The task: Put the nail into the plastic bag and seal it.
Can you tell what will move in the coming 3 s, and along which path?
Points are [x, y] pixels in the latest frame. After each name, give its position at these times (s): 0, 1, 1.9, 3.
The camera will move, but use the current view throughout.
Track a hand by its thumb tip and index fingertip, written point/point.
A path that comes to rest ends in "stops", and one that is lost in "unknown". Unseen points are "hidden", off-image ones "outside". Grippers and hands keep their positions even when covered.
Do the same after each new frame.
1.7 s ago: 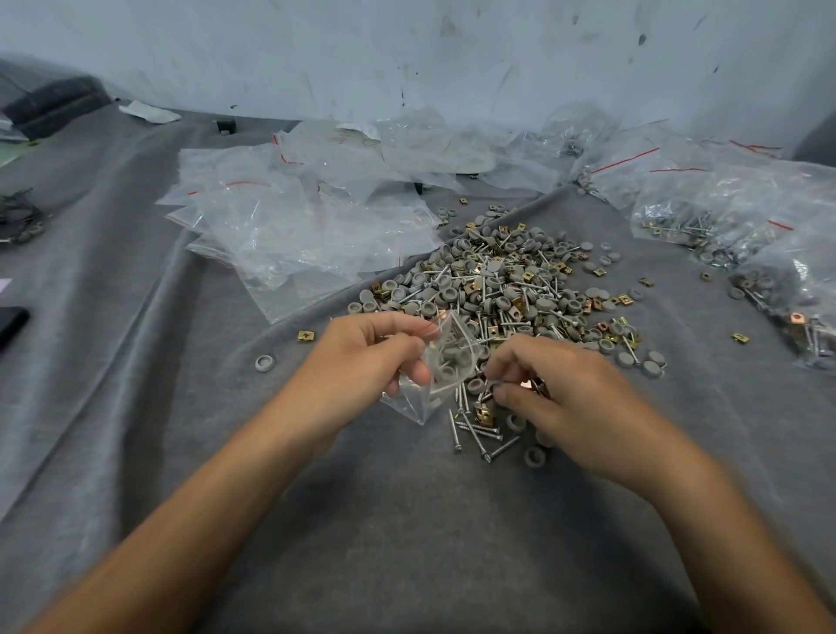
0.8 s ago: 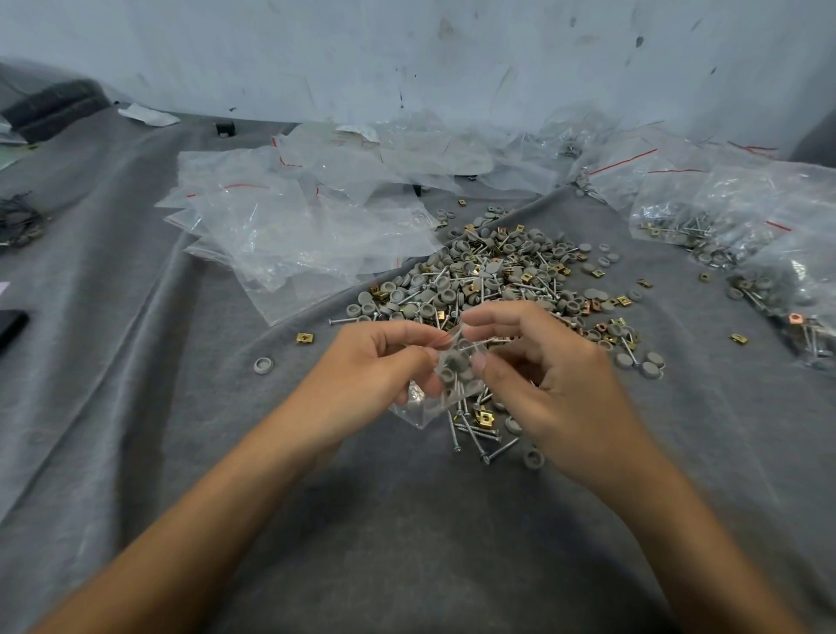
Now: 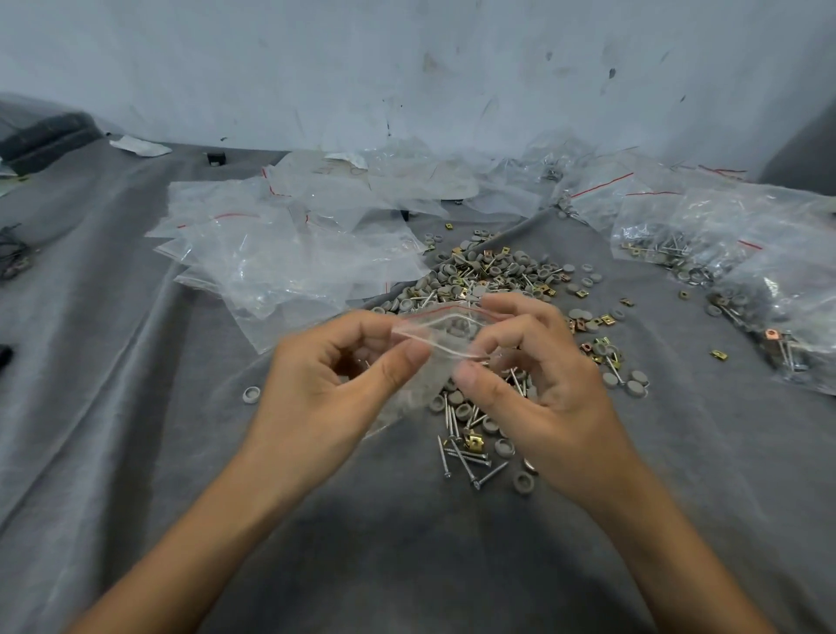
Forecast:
clear zip bag with hardware: [425, 366] [452, 426] [454, 437] [445, 432]
left hand: [429, 350]/[432, 334] [433, 357]/[438, 354] [440, 373]/[447, 365] [443, 365]/[447, 353]
right hand: [460, 370]/[466, 363] [462, 375]/[459, 362] [452, 381]/[450, 380] [461, 369]/[461, 367]

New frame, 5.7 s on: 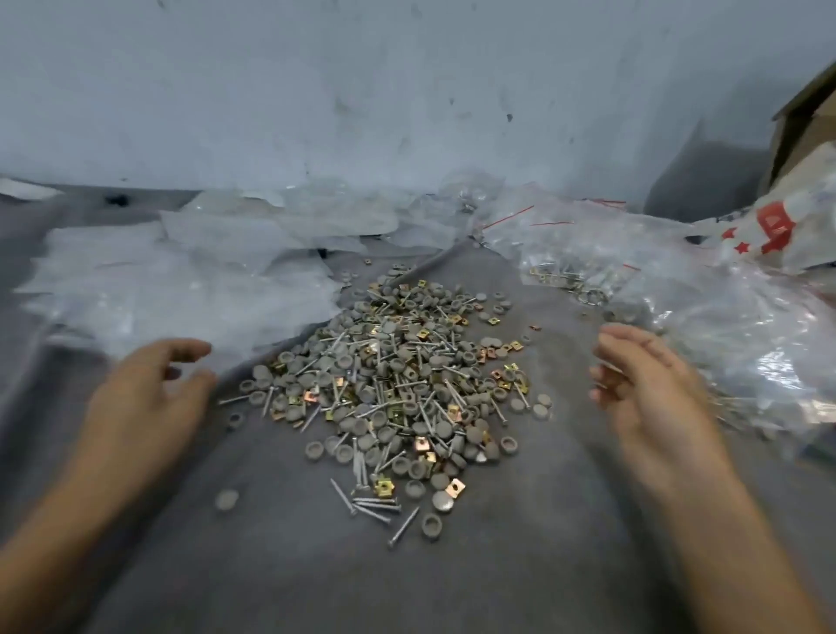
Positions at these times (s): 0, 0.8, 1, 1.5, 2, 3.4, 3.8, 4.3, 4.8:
clear zip bag with red strip: hidden [178, 313] [178, 318] [116, 329] [280, 408] [272, 418] [279, 419] [278, 421] [283, 426]

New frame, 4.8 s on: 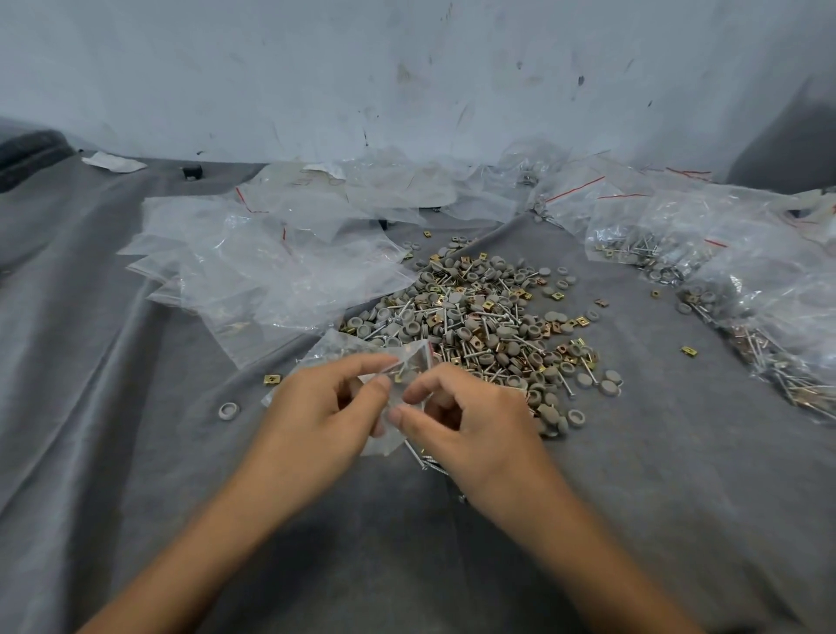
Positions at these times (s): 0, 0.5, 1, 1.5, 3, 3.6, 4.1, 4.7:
clear zip bag with red strip: [372, 382] [385, 386] [385, 385] [390, 392] [387, 390] [385, 386] [387, 387] [391, 390]
silver nail: hidden hidden [499, 383] [423, 369] hidden hidden hidden hidden
silver nail: hidden hidden hidden hidden [447, 462] [435, 461] [438, 459] [416, 371]
left hand: [384, 374]/[404, 359] [373, 367]/[394, 354] [373, 368]/[391, 352] [379, 374]/[397, 356] [378, 374]/[396, 355] [371, 368]/[392, 345] [375, 369]/[394, 345] [382, 376]/[400, 359]
right hand: [389, 411]/[405, 404] [490, 376]/[495, 361] [498, 371]/[504, 384] [444, 369]/[441, 371] [459, 358]/[456, 366] [435, 460]/[448, 448] [443, 448]/[456, 455] [438, 369]/[434, 378]

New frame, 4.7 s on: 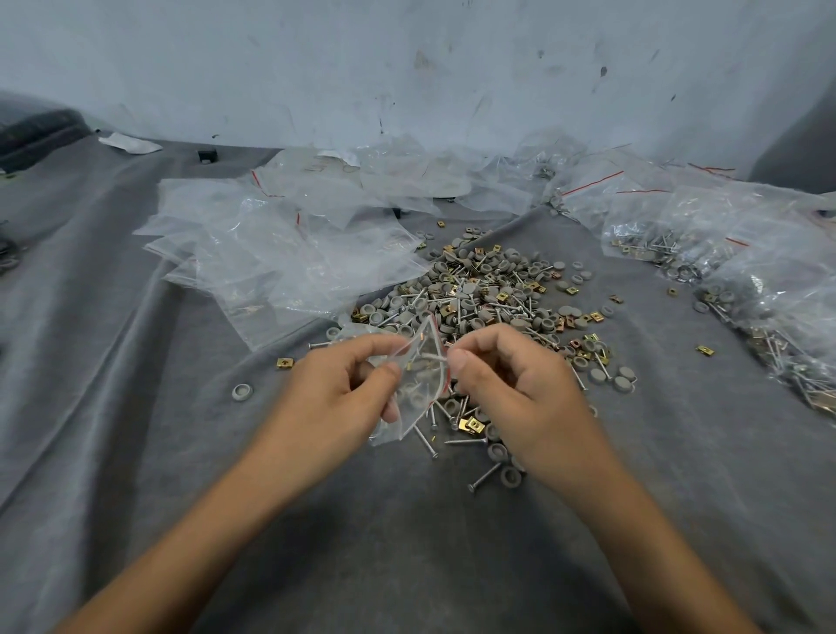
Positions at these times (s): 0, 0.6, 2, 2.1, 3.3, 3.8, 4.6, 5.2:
clear zip bag with red strip: [405, 376] [403, 374] [403, 371] [401, 372] [406, 376] [409, 380] [251, 299] [268, 303]
silver nail: [465, 442] [465, 442] hidden hidden [440, 454] [427, 377] hidden hidden
left hand: [396, 363]/[415, 346] [389, 359]/[409, 340] [391, 356]/[415, 332] [389, 355]/[413, 332] [393, 360]/[411, 341] [404, 368]/[422, 343] [211, 295]/[209, 283] [217, 271]/[236, 260]
right hand: [454, 357]/[450, 366] [459, 431]/[472, 431] [415, 446]/[441, 448] [423, 436]/[444, 445] [443, 449]/[464, 452] [443, 373]/[446, 375] [449, 402]/[439, 392] [457, 436]/[464, 422]

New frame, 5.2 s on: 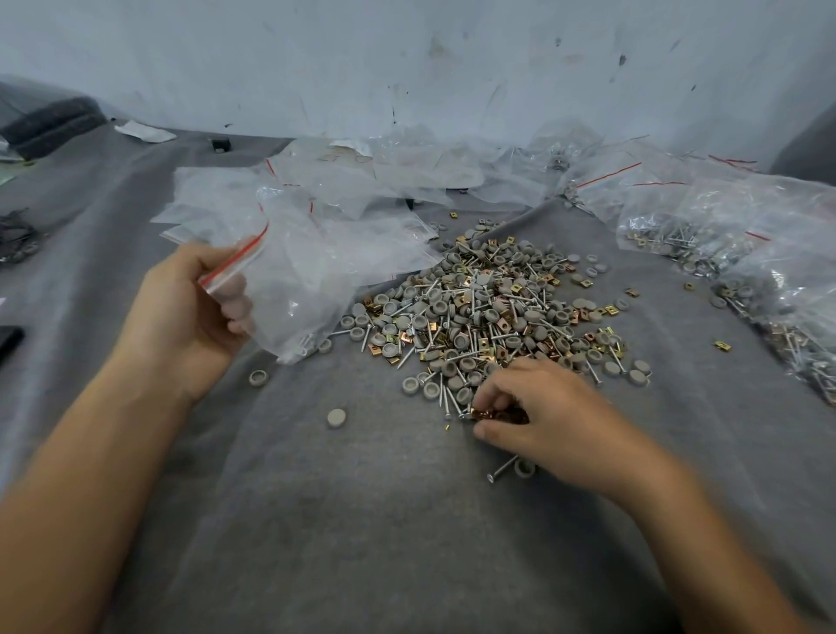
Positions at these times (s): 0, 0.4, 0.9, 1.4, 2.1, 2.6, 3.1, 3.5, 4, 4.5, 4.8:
clear zip bag with red strip: [285, 290] [335, 311] [341, 318] [413, 369] [413, 358] [415, 356] [418, 358] [417, 366] [415, 356] [418, 364] [422, 365]
brass square clip: hidden [473, 412] [482, 381] [492, 343] hidden hidden hidden hidden hidden hidden hidden
brass square clip: hidden hidden hidden hidden hidden [521, 423] [511, 348] hidden hidden hidden hidden
left hand: [236, 258]/[254, 247] [315, 287]/[345, 284] [330, 298]/[360, 294] [419, 357]/[438, 349] [403, 343]/[424, 330] [402, 339]/[423, 329] [405, 341]/[425, 327] [412, 349]/[431, 336] [401, 337]/[419, 325] [412, 347]/[429, 334] [417, 352]/[434, 337]
right hand: [471, 425]/[478, 411] [475, 402]/[479, 406] [477, 389]/[473, 392] [502, 335]/[480, 326] [524, 345]/[519, 336] [519, 430]/[514, 414] [522, 346]/[501, 339] [472, 361]/[461, 349] [427, 522]/[418, 479] [471, 369]/[479, 361] [482, 346]/[479, 342]

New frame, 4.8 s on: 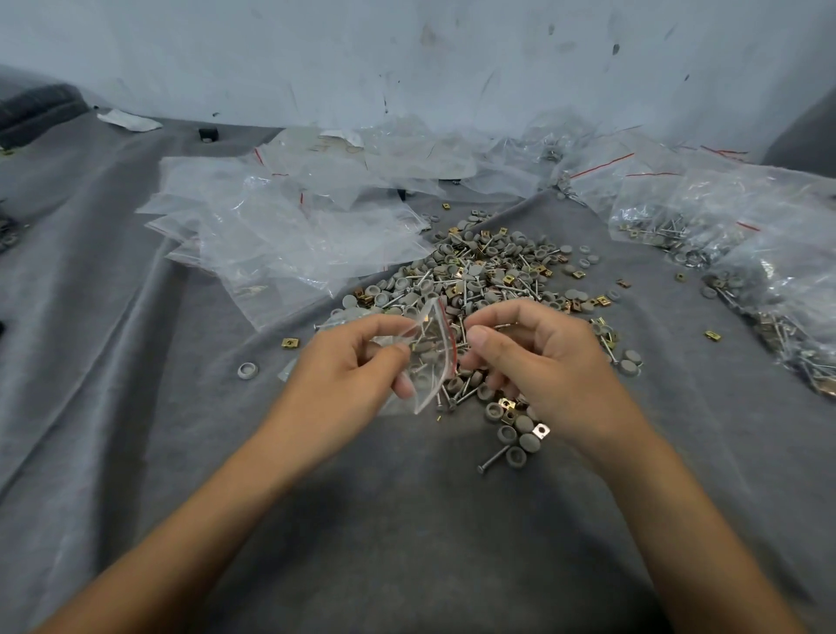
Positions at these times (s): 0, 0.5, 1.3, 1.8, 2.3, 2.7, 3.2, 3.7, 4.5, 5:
clear zip bag with red strip: [413, 356] [410, 351] [408, 361] [281, 286] [232, 274] [333, 312] [409, 369] stops
gray plastic caps: hidden hidden hidden hidden hidden [486, 395] [486, 395] [485, 412] [472, 362] [447, 364]
left hand: [407, 343]/[425, 327] [394, 336]/[415, 319] [413, 349]/[431, 329] [252, 259]/[265, 250] [178, 252]/[187, 235] [325, 289]/[353, 277] [413, 362]/[434, 349] [410, 362]/[433, 346] [419, 364]/[441, 352] [417, 361]/[442, 349]
right hand: [473, 336]/[470, 332] [495, 421]/[492, 396] [448, 361]/[462, 364] [473, 382]/[471, 379] [469, 409]/[465, 373] [478, 402]/[476, 387] [476, 395]/[467, 383] [481, 414]/[477, 407] [472, 383]/[478, 368] [453, 373]/[444, 360]

